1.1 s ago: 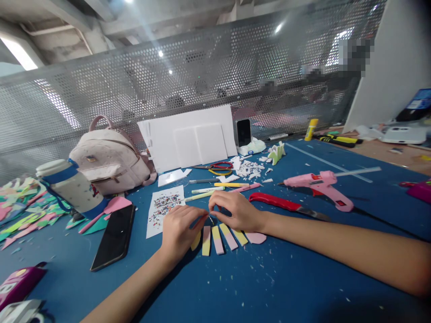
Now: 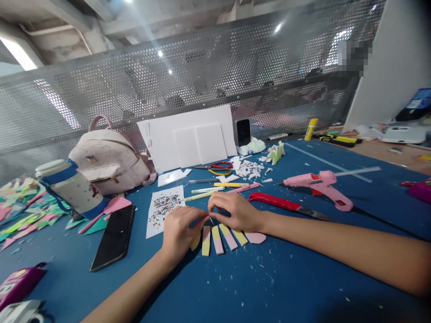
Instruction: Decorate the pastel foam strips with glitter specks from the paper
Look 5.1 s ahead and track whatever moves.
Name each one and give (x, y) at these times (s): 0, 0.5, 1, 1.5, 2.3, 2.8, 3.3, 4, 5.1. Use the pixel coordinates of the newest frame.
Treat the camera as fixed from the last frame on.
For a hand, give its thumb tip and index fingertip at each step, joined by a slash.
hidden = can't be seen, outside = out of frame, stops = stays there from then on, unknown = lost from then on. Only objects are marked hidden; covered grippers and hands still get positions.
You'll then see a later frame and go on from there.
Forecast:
thin clear thread: (211, 220) (211, 221) (211, 220) (211, 220) (210, 213) (204, 204) (208, 200) stops
left hand: (208, 215)/(207, 217) (208, 215)/(204, 220) (206, 215)/(206, 218) (204, 216)/(209, 217) (207, 225)/(215, 226) (215, 245)/(228, 250) (216, 246)/(228, 250) (214, 247)/(229, 251) (207, 225)/(216, 227)
right hand: (212, 214)/(212, 215) (211, 215)/(211, 215) (211, 214)/(211, 214) (211, 214)/(211, 214) (213, 208)/(212, 210) (214, 206)/(213, 207) (216, 204)/(213, 204) (215, 203)/(212, 204) (215, 202)/(211, 201)

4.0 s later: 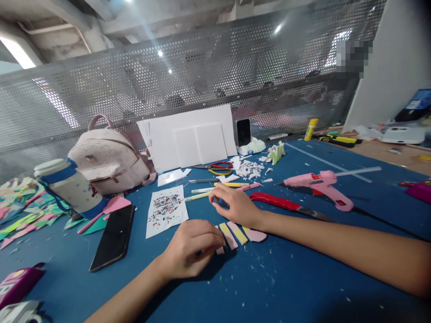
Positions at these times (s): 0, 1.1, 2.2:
thin clear thread: (209, 200) (208, 200) (208, 210)
left hand: (215, 246)/(230, 251) (207, 225)/(216, 227) (202, 215)/(208, 216)

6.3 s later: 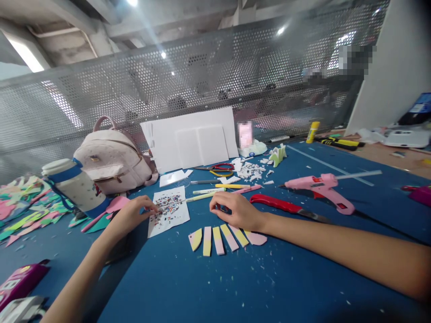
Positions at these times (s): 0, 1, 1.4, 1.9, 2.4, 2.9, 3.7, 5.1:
thin clear thread: (209, 210) (209, 210) (209, 210) (210, 210) (209, 210) (209, 210) (215, 196) (215, 201)
left hand: (157, 211)/(159, 213) (162, 214)/(161, 216) (162, 216)/(161, 218) (162, 215)/(162, 218) (160, 212)/(158, 214) (164, 209)/(162, 211) (199, 201)/(199, 201) (199, 209)/(196, 206)
right hand: (214, 210)/(213, 213) (214, 210)/(213, 213) (214, 210)/(213, 214) (214, 210)/(213, 213) (214, 210)/(213, 214) (213, 210)/(213, 214) (217, 196)/(218, 199) (218, 202)/(219, 205)

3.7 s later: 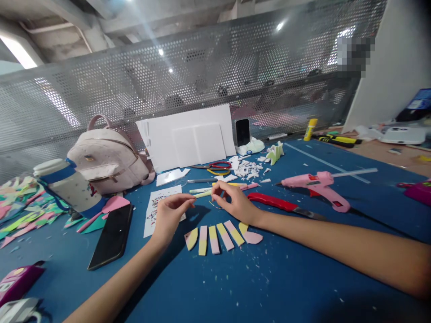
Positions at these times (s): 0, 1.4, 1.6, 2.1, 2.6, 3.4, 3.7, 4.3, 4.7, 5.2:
left hand: (195, 200)/(196, 199) (196, 208)/(192, 205) stops
right hand: (213, 195)/(214, 198) (215, 201)/(215, 204) (214, 202)/(214, 204) (214, 202)/(214, 204) (214, 202)/(214, 205) (213, 201)/(215, 204) (214, 202)/(214, 204) (214, 202)/(214, 204) stops

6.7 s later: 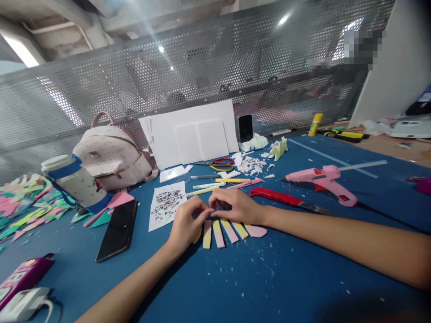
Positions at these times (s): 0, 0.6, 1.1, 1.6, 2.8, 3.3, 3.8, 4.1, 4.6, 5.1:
thin clear thread: (211, 214) (214, 196) (209, 197) (210, 204) stops
left hand: (212, 207)/(208, 216) (207, 208)/(211, 213) (205, 203)/(208, 207) (208, 206)/(211, 211) (167, 199)/(164, 201) (172, 206)/(172, 207) (170, 205)/(171, 207) (172, 206)/(172, 208) (174, 206)/(172, 209) (171, 202)/(168, 205)
right hand: (211, 214)/(212, 210) (213, 194)/(216, 194) (213, 199)/(212, 197) (212, 205)/(207, 202) (213, 201)/(213, 202) stops

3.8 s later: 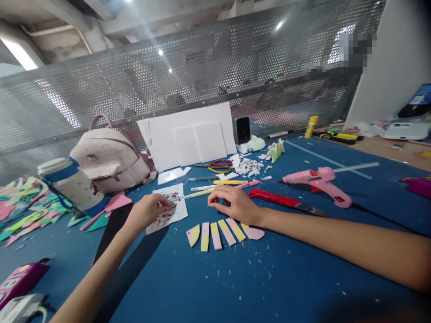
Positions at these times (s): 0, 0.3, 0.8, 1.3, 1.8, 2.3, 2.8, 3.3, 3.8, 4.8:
thin clear thread: (207, 204) (208, 204) (207, 204) (208, 204) (208, 202) (209, 200) (210, 198) (214, 186) stops
left hand: (168, 208)/(169, 209) (170, 208)/(170, 210) (172, 208)/(170, 211) (169, 204)/(166, 207) (172, 199)/(173, 199) (205, 203)/(205, 204) (200, 203)/(202, 203) (217, 219)/(224, 210) (219, 228)/(224, 217) (208, 213)/(213, 206)
right hand: (211, 204)/(211, 206) (211, 203)/(211, 206) (211, 204)/(211, 206) (211, 203)/(211, 206) (212, 203)/(211, 205) (214, 200)/(214, 202) (213, 199)/(214, 200) (216, 188)/(216, 190) stops

